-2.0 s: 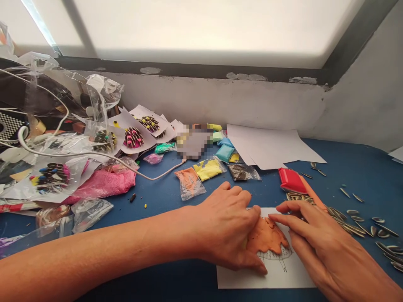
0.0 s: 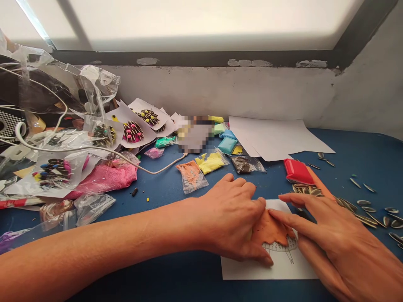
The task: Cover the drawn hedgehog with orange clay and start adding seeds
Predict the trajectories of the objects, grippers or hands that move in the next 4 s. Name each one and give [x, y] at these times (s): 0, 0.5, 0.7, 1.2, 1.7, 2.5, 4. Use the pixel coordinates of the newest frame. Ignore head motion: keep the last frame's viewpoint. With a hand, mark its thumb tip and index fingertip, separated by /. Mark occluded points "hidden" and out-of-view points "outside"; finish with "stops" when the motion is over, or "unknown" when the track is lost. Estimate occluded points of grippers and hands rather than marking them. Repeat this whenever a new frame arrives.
left hand: [275, 265]/[254, 216] [274, 265]/[254, 217] [274, 267]/[253, 216] [275, 270]/[253, 217] [275, 270]/[253, 217] [275, 269]/[252, 218] [275, 269]/[268, 217]
right hand: [292, 228]/[266, 209] [291, 224]/[268, 208] [301, 224]/[272, 206] [309, 231]/[277, 214] [313, 237]/[275, 215] [304, 228]/[276, 210] [331, 256]/[284, 220]

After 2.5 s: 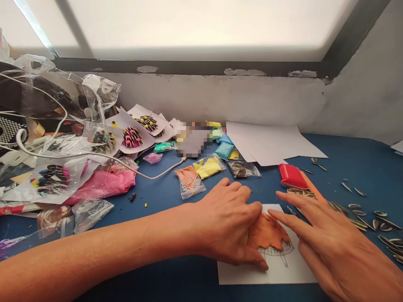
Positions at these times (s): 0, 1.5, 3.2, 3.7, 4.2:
left hand: [270, 273]/[248, 222] [270, 273]/[263, 221] [270, 271]/[253, 221] stops
right hand: [297, 232]/[271, 214] [323, 258]/[279, 224] unknown

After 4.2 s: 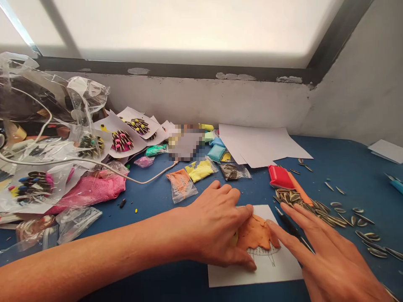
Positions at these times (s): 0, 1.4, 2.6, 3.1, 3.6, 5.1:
right hand: [305, 253]/[270, 219] [289, 229]/[259, 214] [287, 228]/[263, 216] [294, 236]/[261, 219] [297, 237]/[265, 220] [302, 242]/[268, 218]

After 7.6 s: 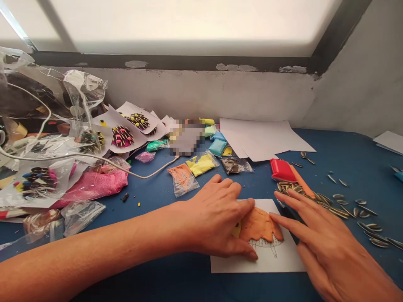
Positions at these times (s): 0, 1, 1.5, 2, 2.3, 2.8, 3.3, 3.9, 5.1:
small piece of orange clay: hidden hidden hidden hidden hidden hidden hidden [281, 224] [273, 231]
left hand: [261, 261]/[245, 214] [258, 262]/[247, 212] [258, 262]/[246, 213] [259, 262]/[246, 214] [259, 260]/[248, 210] [266, 213]/[285, 193] [302, 216]/[315, 216] [295, 226]/[283, 233] [302, 259]/[284, 245]
right hand: [301, 234]/[271, 213] [312, 262]/[276, 233] [309, 263]/[272, 229] [310, 262]/[271, 233] [309, 262]/[279, 237] [307, 250]/[299, 227] [279, 231]/[279, 229] [287, 235]/[281, 223] [280, 242]/[278, 232]

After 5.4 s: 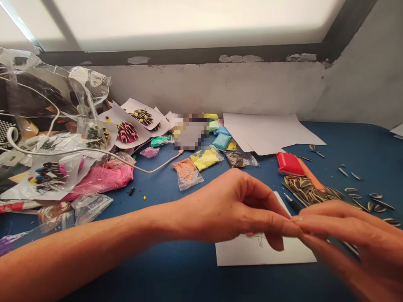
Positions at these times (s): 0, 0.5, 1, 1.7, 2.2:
small piece of orange clay: [294, 221] [294, 222] [282, 223] [268, 228] [271, 224]
left hand: [327, 231]/[304, 242] [330, 232]/[302, 235] [288, 226]/[279, 231] [252, 239]/[257, 236] [250, 246]/[258, 235]
right hand: [298, 236]/[286, 223] [299, 236]/[295, 227] [288, 238]/[278, 219] [271, 238]/[268, 238] [272, 235]/[262, 226]

